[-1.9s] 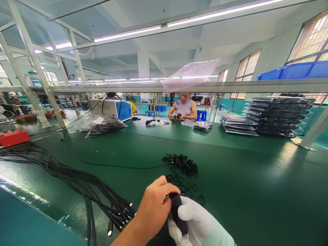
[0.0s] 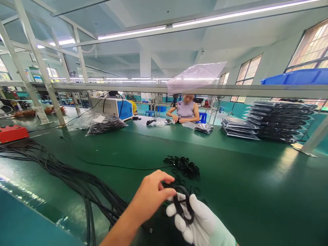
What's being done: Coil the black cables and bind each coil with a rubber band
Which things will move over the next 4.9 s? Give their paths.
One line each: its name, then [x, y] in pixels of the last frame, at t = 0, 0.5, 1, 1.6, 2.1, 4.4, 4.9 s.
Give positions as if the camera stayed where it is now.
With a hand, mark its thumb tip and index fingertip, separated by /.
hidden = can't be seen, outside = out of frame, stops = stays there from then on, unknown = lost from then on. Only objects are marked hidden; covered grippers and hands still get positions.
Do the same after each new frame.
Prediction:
black cable: [184, 204] [208, 181] [219, 171] stops
black cable: [117, 166] [112, 171] [137, 160] [176, 212] [189, 203] [189, 212] [188, 212]
left hand: [170, 190]/[172, 184] [149, 169]/[146, 166] [133, 162]/[137, 163] [165, 201]/[168, 204] [177, 195]/[180, 203] [169, 196]/[164, 204] [173, 225]/[167, 227]

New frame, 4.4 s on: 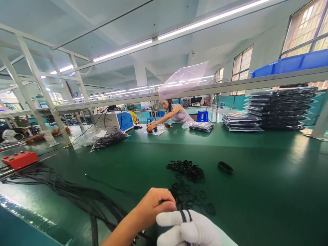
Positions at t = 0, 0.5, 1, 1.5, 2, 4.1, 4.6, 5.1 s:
black cable: [186, 217] [190, 217] [189, 222] [185, 237] [188, 218] [194, 236] outside [189, 243]
left hand: [175, 202]/[172, 211] [182, 233]/[177, 236] [168, 208]/[171, 218] [181, 234]/[174, 230] [164, 207]/[169, 216] [178, 234]/[184, 231] [190, 236]/[201, 227] [181, 228]/[194, 229]
right hand: [186, 236]/[172, 231] [180, 209]/[172, 206] [185, 209]/[177, 204] [177, 234]/[168, 235] [186, 198]/[176, 190] unknown

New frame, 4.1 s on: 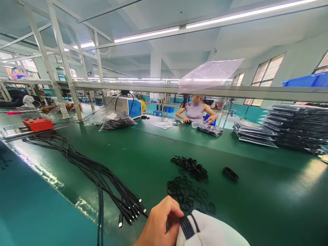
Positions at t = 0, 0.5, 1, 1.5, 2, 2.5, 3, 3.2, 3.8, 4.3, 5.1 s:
black cable: [189, 226] [196, 238] [188, 231] [185, 217] [183, 221] [180, 223] [182, 221] [196, 201] [197, 198] [191, 198] [201, 192]
left hand: [173, 221]/[180, 220] [187, 225]/[200, 221] [182, 216]/[194, 221] [174, 202]/[186, 199] [174, 206]/[178, 203] [170, 206]/[175, 208] [172, 204]/[175, 204] [159, 188]/[161, 190] [169, 189]/[166, 192] [168, 191]/[168, 195] [174, 194]/[171, 195]

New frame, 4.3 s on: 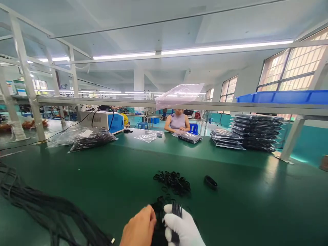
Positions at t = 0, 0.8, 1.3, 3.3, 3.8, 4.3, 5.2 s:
black cable: [176, 219] [184, 209] [185, 219] [188, 219] [168, 233] [184, 242] [169, 239]
black rubber band: hidden [156, 222] [166, 232] [166, 241] outside outside hidden
left hand: [152, 216]/[152, 221] [157, 219]/[153, 221] [155, 233]/[158, 242] outside/[168, 230] outside/[172, 224] [165, 245]/outside [157, 217]/[174, 213]
right hand: [165, 213]/[166, 208] [173, 208]/[174, 195] [169, 225]/[167, 207] [176, 231]/[170, 206] [156, 236]/[160, 203] outside/[166, 225] [171, 237]/[156, 232]

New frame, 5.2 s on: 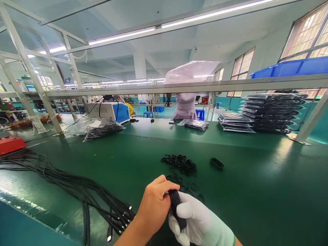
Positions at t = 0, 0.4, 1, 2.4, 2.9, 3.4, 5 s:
black cable: [177, 208] [173, 201] [176, 206] [214, 167] stops
bundle of black cables: [67, 183] [67, 183] [67, 183] [67, 183] [67, 183] [75, 188] [100, 172]
left hand: [167, 193]/[181, 189] [164, 190]/[174, 185] [163, 197]/[174, 184] [143, 209]/[149, 206] [101, 209]/[102, 200] [86, 184]/[83, 184] unknown
right hand: [179, 207]/[166, 203] [177, 190]/[164, 194] [178, 205]/[165, 193] unknown

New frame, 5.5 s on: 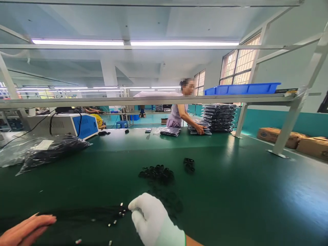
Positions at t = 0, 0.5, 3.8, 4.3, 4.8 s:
bundle of black cables: [77, 214] [7, 244] stops
black cable: hidden hidden [74, 183] [172, 183] [175, 218]
right hand: [136, 215]/[128, 210] [137, 207]/[130, 225] unknown

